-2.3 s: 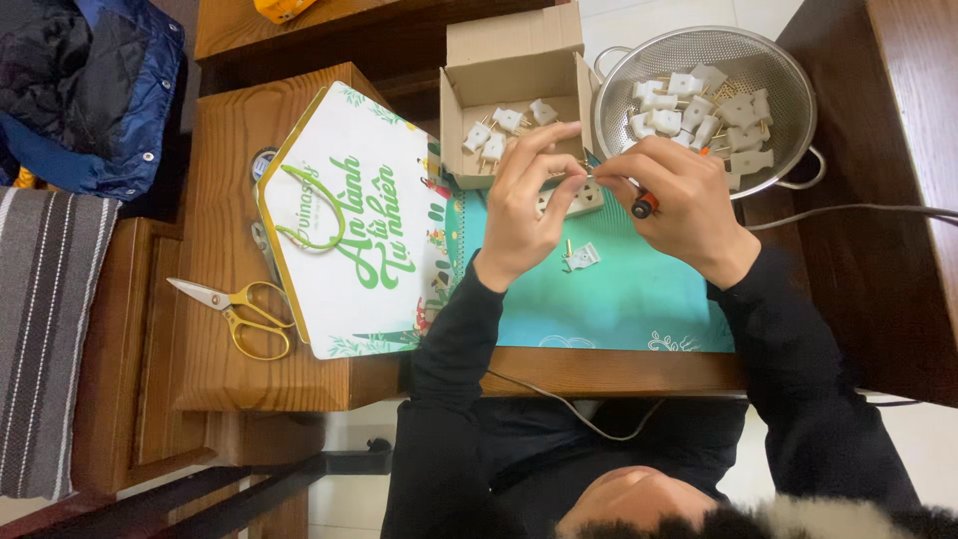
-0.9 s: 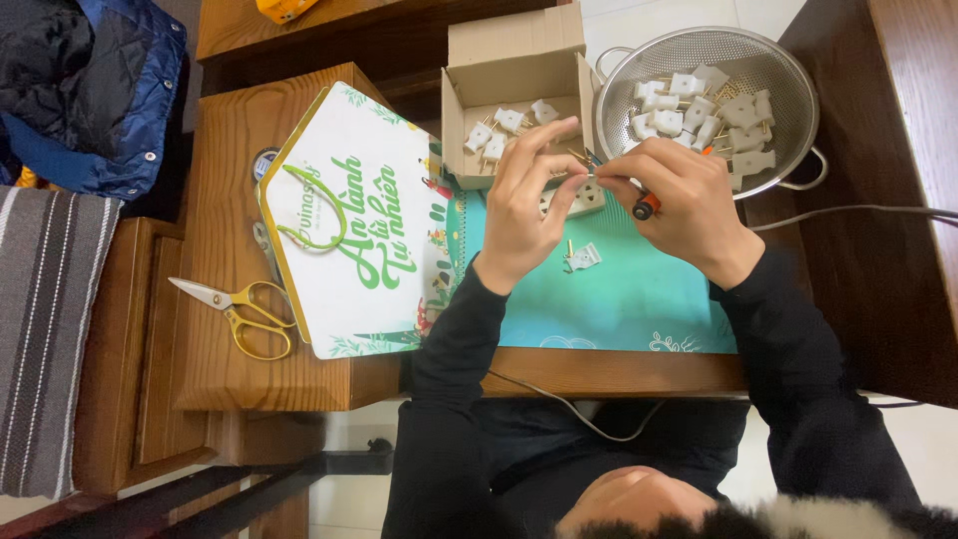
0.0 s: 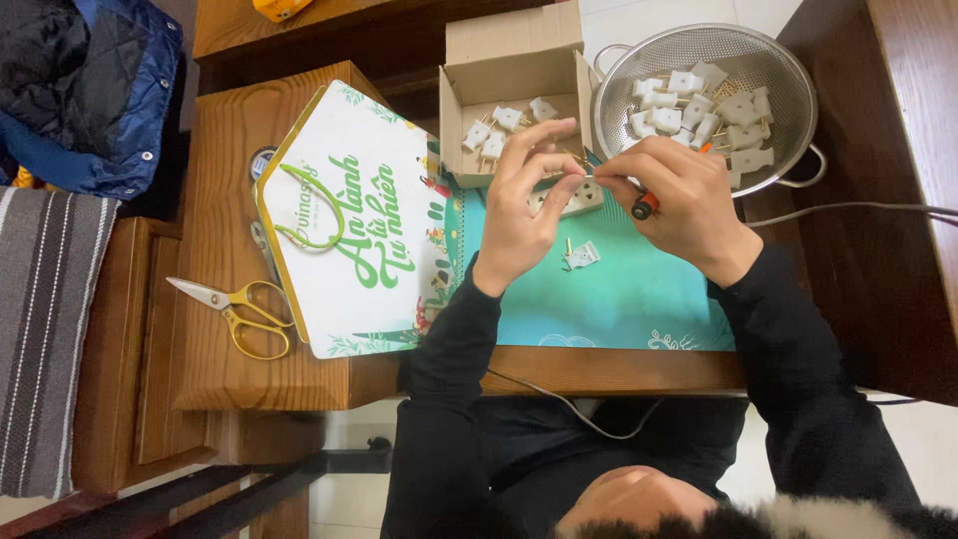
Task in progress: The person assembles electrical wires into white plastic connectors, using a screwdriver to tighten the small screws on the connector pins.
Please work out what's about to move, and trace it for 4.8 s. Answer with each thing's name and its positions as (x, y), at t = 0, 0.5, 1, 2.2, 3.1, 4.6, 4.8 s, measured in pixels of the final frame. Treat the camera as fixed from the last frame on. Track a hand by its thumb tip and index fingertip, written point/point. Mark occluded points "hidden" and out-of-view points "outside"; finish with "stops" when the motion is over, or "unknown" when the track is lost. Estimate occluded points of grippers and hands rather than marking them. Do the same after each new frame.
left hand: (580, 172)/(582, 174) (578, 170)/(582, 171) (589, 177)/(587, 170) (583, 172)/(583, 169) (580, 170)/(582, 170) (583, 269)/(592, 258) (578, 266)/(590, 257)
right hand: (609, 166)/(604, 174) (609, 168)/(606, 173) (609, 171)/(603, 176) (612, 166)/(606, 172) (608, 167)/(603, 170) (618, 155)/(615, 154) (618, 156)/(615, 155)

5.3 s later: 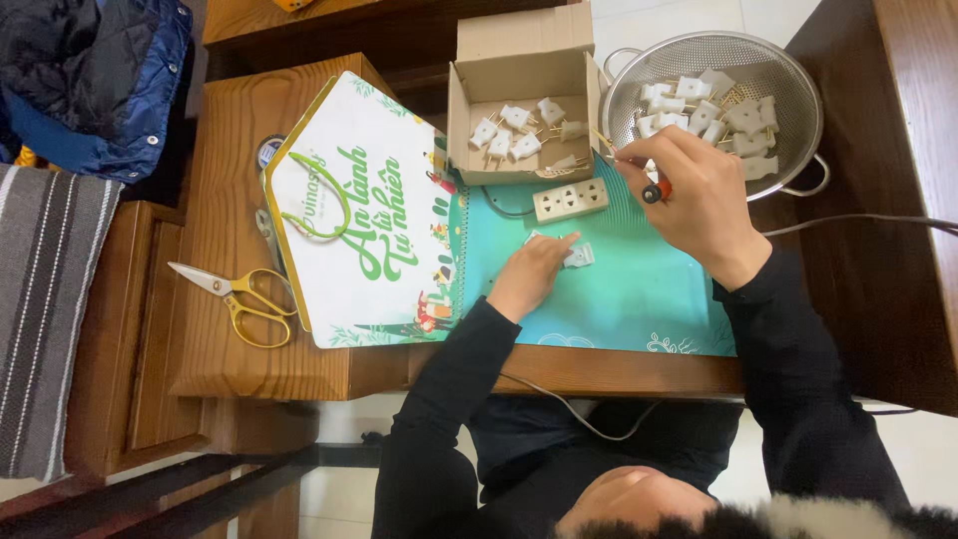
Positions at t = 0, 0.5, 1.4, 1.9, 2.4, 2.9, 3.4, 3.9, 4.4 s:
orange screwdriver: (662, 186) (657, 187) (655, 189) (649, 195) (624, 230) (633, 232) (632, 182) (644, 184) (643, 184)
dark electrical cable with brass pin tip: (620, 162) (614, 161) (612, 163) (607, 169) (615, 204) (622, 235) (628, 262) stops
small brass plug pin: hidden hidden (545, 228) (541, 224) (534, 205) (591, 166) (573, 169) (593, 180) (593, 177)
left hand: (562, 258)/(576, 239) (545, 253)/(562, 250) (549, 238)/(552, 226) (544, 233)/(539, 222) (534, 210)/(512, 189) (594, 174)/(576, 148) (582, 175)/(563, 144) (596, 186)/(593, 176) (589, 183)/(594, 169)
right hand: (625, 158)/(624, 157) (622, 162)/(618, 160) (622, 164)/(616, 163) (614, 172)/(610, 169) (586, 257)/(601, 249) (589, 254)/(609, 246) (609, 189)/(604, 176) (602, 182)/(601, 180) (605, 174)/(603, 175)

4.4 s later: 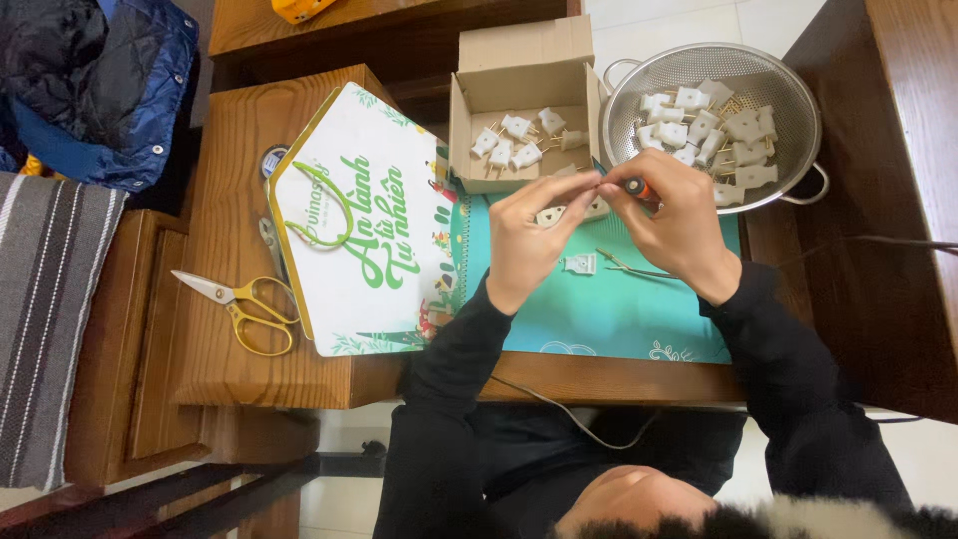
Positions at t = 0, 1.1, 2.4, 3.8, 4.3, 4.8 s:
orange screwdriver: (645, 192) (645, 197) (671, 175) (662, 173) stops
small brass plug pin: (596, 184) (591, 190) (572, 169) stops
left hand: (592, 191)/(597, 177) (593, 191)/(594, 183) (562, 176)/(571, 169) (569, 171)/(570, 161) stops
right hand: (607, 182)/(606, 183) (605, 187)/(603, 190) (681, 173)/(687, 160) (687, 159)/(677, 151) (675, 163)/(687, 137) (666, 172)/(678, 153)

